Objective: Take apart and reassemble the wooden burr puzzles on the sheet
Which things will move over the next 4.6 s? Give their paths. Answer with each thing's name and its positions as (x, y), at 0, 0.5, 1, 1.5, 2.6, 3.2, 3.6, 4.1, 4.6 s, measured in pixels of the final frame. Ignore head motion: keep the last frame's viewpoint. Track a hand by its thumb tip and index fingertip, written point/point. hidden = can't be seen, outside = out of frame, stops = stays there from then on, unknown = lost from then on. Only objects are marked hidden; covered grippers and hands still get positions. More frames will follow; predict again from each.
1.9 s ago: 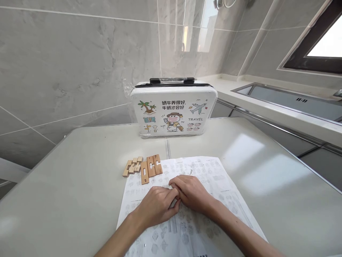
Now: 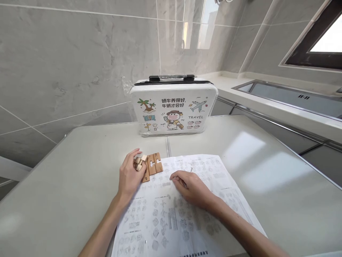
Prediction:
light wooden block burr puzzle: (140, 161) (149, 165) (176, 190) (180, 176) (183, 179) (177, 169) (176, 167) (175, 171) (175, 172)
left hand: (142, 161)/(141, 153) (152, 165)/(150, 155) (185, 197)/(183, 175) (169, 174)/(175, 171) (175, 177)/(183, 177) (167, 168)/(175, 173) (167, 168)/(174, 173) (176, 175)/(177, 181) (179, 179)/(181, 182)
right hand: (176, 179)/(172, 184) (174, 179)/(170, 180) (174, 179)/(168, 178) (181, 166)/(175, 173) (179, 166)/(180, 176) (191, 154)/(188, 166) (188, 158)/(186, 170) (178, 171)/(181, 174) (182, 165)/(187, 182)

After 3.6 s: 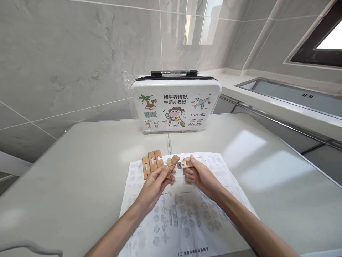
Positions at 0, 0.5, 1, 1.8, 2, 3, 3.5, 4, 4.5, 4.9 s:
light wooden block burr puzzle: (177, 164) (176, 168) (176, 169) (179, 170) (175, 165) (176, 167) (172, 167) stops
left hand: (168, 165)/(174, 170) (177, 172)/(177, 178) (180, 176)/(181, 179) (177, 176)/(185, 178) (172, 170)/(179, 171) (179, 176)/(174, 173) (178, 176)/(171, 161) (175, 172)/(165, 158) stops
right hand: (189, 155)/(187, 167) (179, 168)/(182, 171) (183, 163)/(188, 179) (178, 169)/(178, 176) (187, 157)/(185, 166) (179, 167)/(180, 172) (185, 160)/(183, 171) (184, 163)/(180, 165) (183, 163)/(181, 169) (181, 166)/(178, 173)

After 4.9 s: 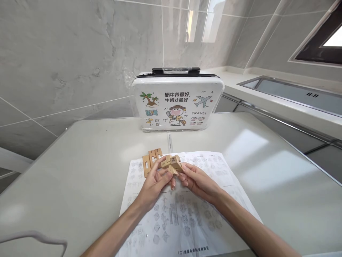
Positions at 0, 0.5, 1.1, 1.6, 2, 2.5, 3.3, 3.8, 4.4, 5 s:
light wooden block burr puzzle: (173, 165) (175, 168) (175, 168) (176, 169) (175, 171) (172, 171) (196, 150) (209, 150) stops
left hand: (173, 171)/(168, 156) (176, 175)/(171, 158) (180, 178)/(172, 159) (180, 179)/(174, 160) (179, 181)/(175, 161) (173, 171)/(174, 162) (166, 168)/(166, 159) (165, 167)/(157, 152) (165, 167)/(162, 154) (165, 168)/(163, 154)
right hand: (182, 165)/(179, 172) (181, 167)/(176, 169) (180, 167)/(176, 163) (181, 170)/(178, 169) (180, 172)/(177, 174) (178, 175)/(180, 181) (197, 152)/(196, 157) (207, 150)/(207, 154) (211, 151)/(211, 152) (193, 155)/(197, 161)

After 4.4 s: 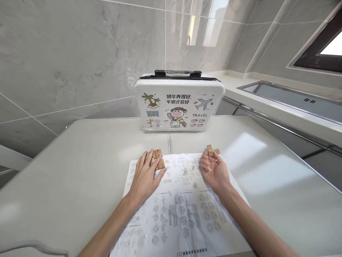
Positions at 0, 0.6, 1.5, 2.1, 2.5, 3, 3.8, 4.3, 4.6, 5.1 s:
flat wooden piece with closed slot: hidden hidden (158, 168) (157, 160) (161, 160) (169, 163) (172, 165) (176, 169) (166, 159) (175, 167)
flat wooden piece with C-shaped notch: (154, 155) (154, 155) (165, 169) stops
flat wooden piece with C-shaped notch: (160, 158) (160, 158) (172, 170) (179, 162) (181, 165) (175, 174) (178, 173) (179, 176) (168, 170) (168, 164)
left hand: (165, 168)/(162, 155) (165, 169)/(163, 155) (162, 167)/(157, 168) (158, 162)/(157, 167) (160, 162)/(166, 165) (167, 169)/(176, 161) (170, 176)/(177, 159) (173, 180)/(180, 162) (162, 170)/(167, 155) (170, 177)/(178, 163)
right hand: (211, 153)/(211, 154) (193, 157)/(197, 162) (173, 183)/(174, 160) (182, 167)/(182, 155) (185, 166)/(180, 160) (178, 172)/(179, 177) (178, 171)/(177, 176) (178, 173)/(176, 176) (177, 172)/(174, 178) (176, 172)/(175, 179)

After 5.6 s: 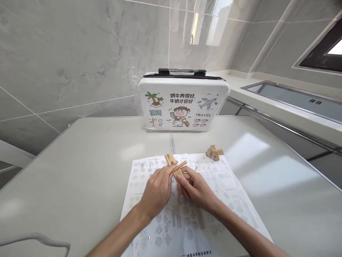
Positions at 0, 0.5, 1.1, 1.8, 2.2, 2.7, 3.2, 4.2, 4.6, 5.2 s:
flat wooden piece with closed slot: (178, 168) (165, 156) (161, 157) (168, 161) (174, 167) (175, 171) (178, 173) (178, 177) (192, 151) (202, 150)
flat wooden piece with C-shaped notch: (170, 169) (170, 169) (168, 177) (182, 170) (189, 154) (186, 164) (178, 170) (173, 175) (192, 149) (202, 152)
flat wooden piece with C-shaped notch: (174, 165) (164, 158) (158, 165) (166, 160) (172, 165) (176, 169) (178, 172) (180, 179) (193, 151) (200, 148)
left hand: (172, 176)/(180, 166) (160, 165)/(165, 158) (158, 158)/(163, 161) (173, 172)/(168, 160) (180, 179)/(174, 165) (183, 183)/(178, 169) (184, 187)/(180, 172) (180, 179)/(177, 163) (171, 167)/(170, 162) (173, 168)/(173, 167)
right hand: (178, 174)/(178, 182) (178, 175)/(176, 170) (175, 184)/(166, 170) (182, 171)/(184, 174) (196, 155)/(191, 161) (193, 161)/(185, 164) (187, 171)/(182, 171) (184, 177)/(185, 184) (195, 157)/(194, 160) (200, 154)/(200, 151)

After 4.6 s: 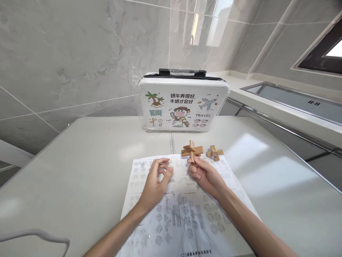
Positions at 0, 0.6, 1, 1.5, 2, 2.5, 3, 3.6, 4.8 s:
flat wooden piece with closed slot: (192, 151) (202, 150) stops
flat wooden piece with C-shaped notch: (192, 149) (203, 152) stops
flat wooden piece with C-shaped notch: (193, 151) (200, 148) stops
left hand: (171, 167)/(170, 162) (174, 168)/(174, 167) (173, 169)/(173, 167) (174, 170)/(174, 168) (174, 171)/(174, 168) (174, 171)/(174, 168) (174, 171)/(174, 168) (174, 170)/(174, 168) (174, 171)/(175, 171)
right hand: (195, 157)/(194, 160) (200, 155)/(200, 151) (202, 153)/(202, 153) (191, 161)/(194, 166) (191, 160)/(194, 166) (191, 160)/(194, 166) (191, 161)/(194, 165) (190, 160)/(193, 167) (216, 149)/(215, 161)

